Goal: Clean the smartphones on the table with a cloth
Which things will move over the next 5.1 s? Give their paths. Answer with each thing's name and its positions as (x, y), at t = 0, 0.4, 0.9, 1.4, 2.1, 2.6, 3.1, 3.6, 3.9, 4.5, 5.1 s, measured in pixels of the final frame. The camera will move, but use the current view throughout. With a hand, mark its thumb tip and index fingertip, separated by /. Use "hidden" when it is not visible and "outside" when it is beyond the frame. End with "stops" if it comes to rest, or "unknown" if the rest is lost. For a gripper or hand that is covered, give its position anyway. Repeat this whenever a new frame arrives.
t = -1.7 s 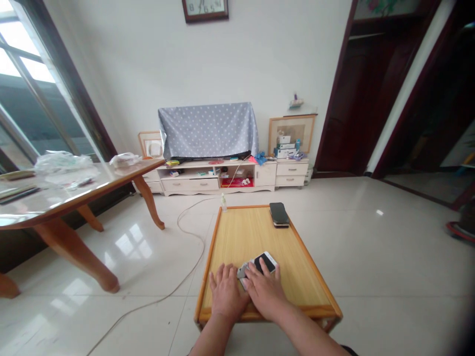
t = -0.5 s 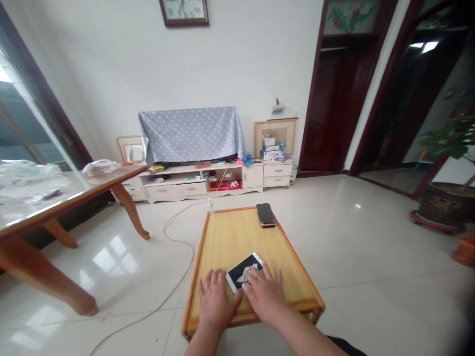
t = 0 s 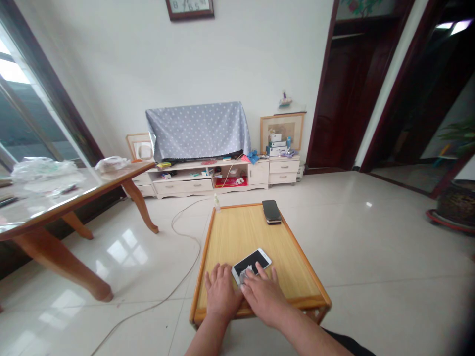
small grey-white cloth: (246, 275) (237, 272) (236, 271) (240, 270) (261, 256) (265, 262) (251, 270) (250, 262) (261, 251) (250, 259) (252, 263)
right hand: (247, 281)/(242, 279) (235, 280)/(232, 276) (230, 280)/(227, 274) (242, 277)/(237, 270) (262, 264)/(259, 256) (264, 272)/(261, 263) (250, 279)/(247, 270) (245, 273)/(242, 264) (256, 257)/(256, 251) (246, 271)/(245, 262) (259, 262)/(255, 261)

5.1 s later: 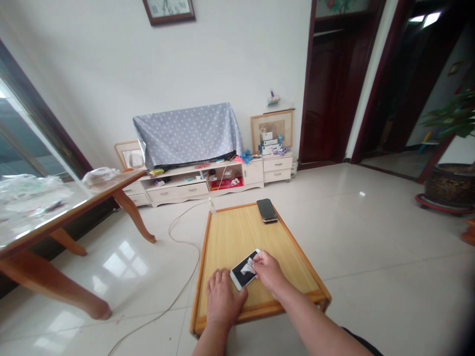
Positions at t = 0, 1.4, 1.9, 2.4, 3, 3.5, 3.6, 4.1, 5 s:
small grey-white cloth: (250, 266) (243, 270) (243, 279) (256, 261) (245, 274) (251, 268) (247, 271) (237, 274) (246, 262)
right hand: (257, 264)/(253, 264) (248, 273)/(245, 278) (250, 288)/(245, 292) (256, 282)/(253, 266) (250, 285)/(246, 290) (256, 267)/(253, 270) (252, 275)/(248, 280) (238, 278)/(236, 274) (243, 271)/(242, 264)

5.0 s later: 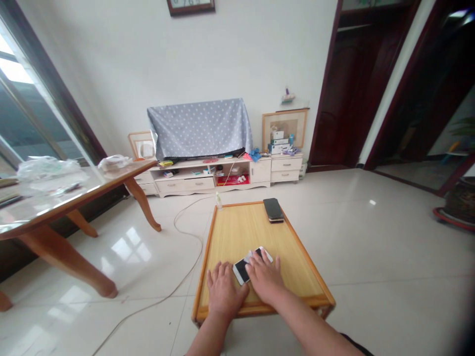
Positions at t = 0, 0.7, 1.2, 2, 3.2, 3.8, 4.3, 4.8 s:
small grey-white cloth: (251, 258) (259, 259) (257, 262) (255, 263) (269, 251) (256, 260) (245, 267) (256, 261)
left hand: (240, 283)/(234, 267) (243, 284)/(234, 267) (242, 284)/(231, 265) (238, 285)/(234, 264) (249, 273)/(249, 271) stops
right hand: (248, 266)/(247, 259) (258, 268)/(256, 263) (257, 268)/(254, 266) (262, 273)/(253, 265) (273, 247)/(271, 250) (260, 254)/(259, 262) (249, 261)/(249, 269) (259, 255)/(259, 261)

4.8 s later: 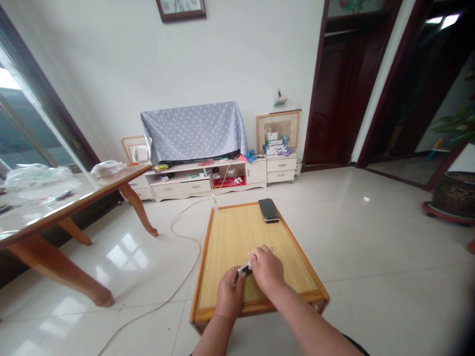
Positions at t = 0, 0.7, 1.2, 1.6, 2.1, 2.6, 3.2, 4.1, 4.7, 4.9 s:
white smartphone: (253, 265) (253, 264) (253, 266) (253, 265) (253, 261) (256, 296) outside hidden hidden hidden
small grey-white cloth: (252, 261) (247, 263) (265, 254) (251, 262) (269, 247) (278, 271) outside hidden hidden hidden
left hand: (244, 275)/(246, 274) (244, 275)/(247, 275) (245, 274)/(246, 274) (246, 274)/(248, 273) (241, 273)/(242, 279) (243, 318)/(244, 310) outside unknown
right hand: (254, 255)/(254, 261) (250, 258)/(251, 264) (268, 245)/(268, 252) (254, 254)/(253, 260) (271, 238)/(267, 242) (280, 270)/(274, 259) outside unknown

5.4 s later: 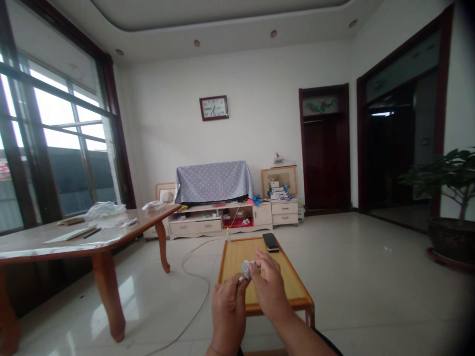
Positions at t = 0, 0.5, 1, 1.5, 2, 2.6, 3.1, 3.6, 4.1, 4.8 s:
white smartphone: (244, 281) (243, 284) (246, 281) (242, 285) (245, 288) (248, 279) (254, 270) (250, 274) (250, 274) (246, 277)
small grey-white cloth: (247, 268) (240, 276) (249, 267) (249, 267) (249, 274) (258, 260) (247, 271) (251, 265) (257, 262) (249, 267)
left hand: (245, 285)/(247, 282) (244, 286)/(248, 286) (246, 284)/(248, 281) (235, 272)/(237, 270) (234, 271)/(237, 268) (240, 279)/(243, 280) (246, 286)/(248, 277) (244, 286)/(246, 277) stops
right hand: (252, 264)/(250, 268) (248, 270)/(246, 273) (254, 264)/(251, 268) (254, 261)/(250, 262) (251, 272)/(246, 273) (263, 261)/(260, 266) (253, 268)/(251, 274) (255, 264)/(253, 270) (256, 263)/(255, 270) (252, 265)/(251, 272)

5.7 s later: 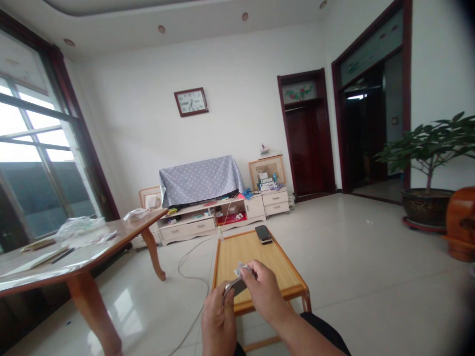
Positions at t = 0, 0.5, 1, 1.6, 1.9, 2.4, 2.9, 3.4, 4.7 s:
white smartphone: (239, 285) (229, 276) (237, 279) (236, 292) (235, 295) (235, 290) (236, 290) (237, 307) (233, 315)
small grey-white cloth: (241, 270) (251, 264) (257, 259) (248, 265) (229, 285) (236, 274) (242, 266) (240, 271) (241, 278)
left hand: (232, 294)/(233, 286) (214, 282)/(217, 279) (223, 286)/(224, 281) (233, 293)/(236, 291) (232, 295)/(237, 304) (235, 298)/(239, 294) (233, 297)/(236, 292) (230, 290)/(235, 283) (229, 290)/(235, 284)
right hand: (244, 267)/(245, 277) (253, 262)/(251, 272) (254, 259)/(252, 262) (249, 263)/(247, 272) (231, 284)/(229, 289) (236, 275)/(235, 284) (241, 268)/(242, 280) (243, 273)/(237, 265) (237, 279)/(233, 270)

